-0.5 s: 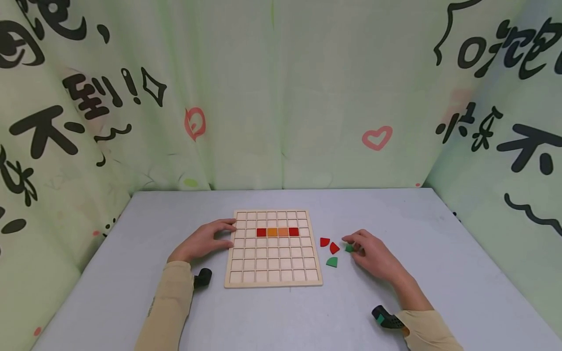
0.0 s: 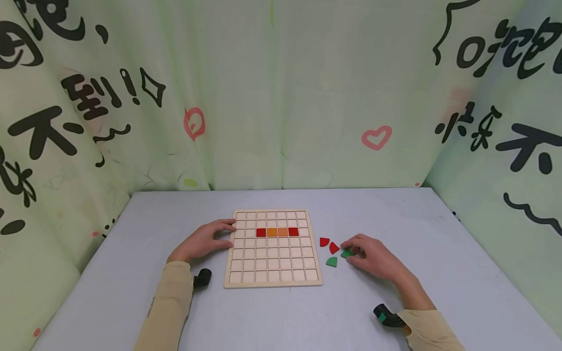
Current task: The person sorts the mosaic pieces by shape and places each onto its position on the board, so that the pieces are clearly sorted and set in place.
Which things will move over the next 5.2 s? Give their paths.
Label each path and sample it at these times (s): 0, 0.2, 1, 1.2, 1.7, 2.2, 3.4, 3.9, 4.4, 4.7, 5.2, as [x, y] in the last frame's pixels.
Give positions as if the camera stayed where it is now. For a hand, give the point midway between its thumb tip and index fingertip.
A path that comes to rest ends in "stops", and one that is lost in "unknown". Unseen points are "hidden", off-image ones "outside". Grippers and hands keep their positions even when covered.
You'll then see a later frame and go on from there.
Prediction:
green quarter-circle tile: [347, 253] [346, 254] [346, 250] [343, 248] [310, 246] [281, 242] [260, 242] stops
right hand: [350, 251] [351, 251] [351, 249] [347, 247] [316, 247] [288, 243] [268, 242] stops

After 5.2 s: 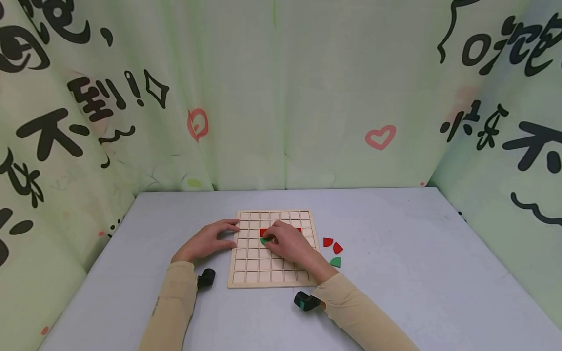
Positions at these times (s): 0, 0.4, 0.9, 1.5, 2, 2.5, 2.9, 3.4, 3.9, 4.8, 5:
right hand: [273, 240] [272, 241] [278, 236] [315, 231] [346, 239] [349, 250] [347, 259] [347, 260] [346, 260] [347, 260] [343, 264]

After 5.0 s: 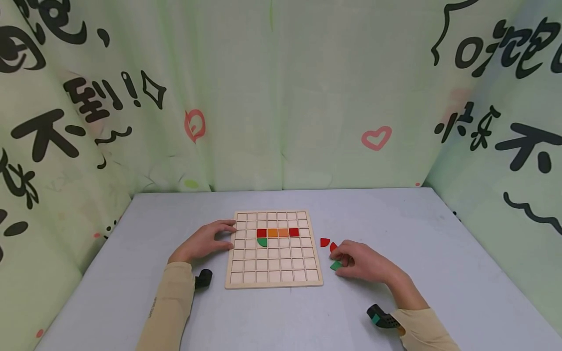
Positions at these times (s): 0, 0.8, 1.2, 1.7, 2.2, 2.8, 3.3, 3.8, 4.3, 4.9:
green quarter-circle tile: [336, 265] [335, 263] [335, 261] [333, 255] [333, 249] [323, 244] [299, 239] [280, 243] [273, 243] [273, 243]
right hand: [340, 263] [341, 263] [340, 261] [340, 254] [340, 248] [329, 242] [306, 238] [286, 242] [280, 243] [279, 243]

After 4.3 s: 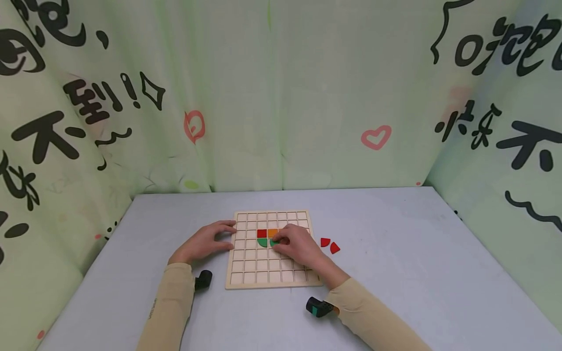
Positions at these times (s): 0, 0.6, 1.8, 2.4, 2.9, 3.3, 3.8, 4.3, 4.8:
right hand: [280, 244] [279, 243] [281, 240] [302, 234] [338, 233] [347, 238] [341, 246] stops

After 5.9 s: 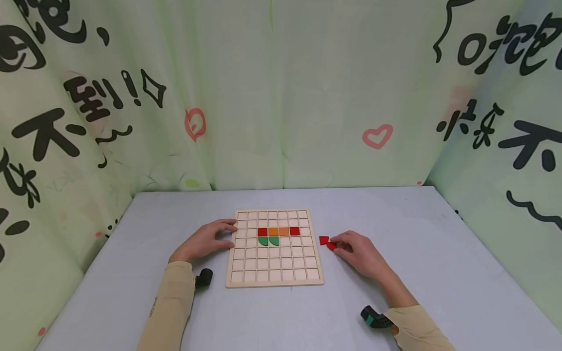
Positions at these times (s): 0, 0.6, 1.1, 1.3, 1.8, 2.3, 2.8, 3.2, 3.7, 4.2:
red quarter-circle tile: [331, 246] [324, 242] [308, 240] [300, 241] [287, 244] stops
right hand: [339, 245] [332, 242] [316, 240] [309, 241] [295, 243] [293, 241] stops

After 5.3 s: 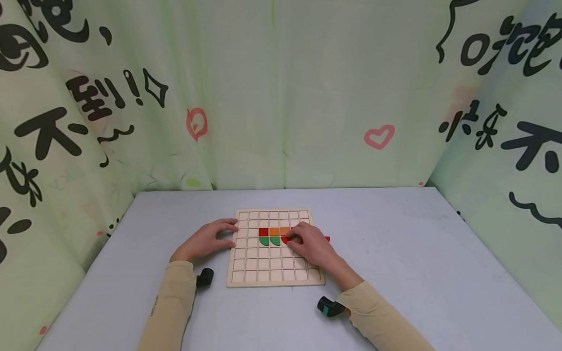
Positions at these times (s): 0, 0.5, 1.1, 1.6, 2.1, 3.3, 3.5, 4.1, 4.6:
red quarter-circle tile: [328, 239] [328, 239] [328, 239] [328, 239] [328, 239] [324, 242] [324, 252] [326, 246] [325, 244]
right hand: [294, 240] [294, 240] [302, 236] [335, 226] [348, 232] [333, 238] [333, 242] stops

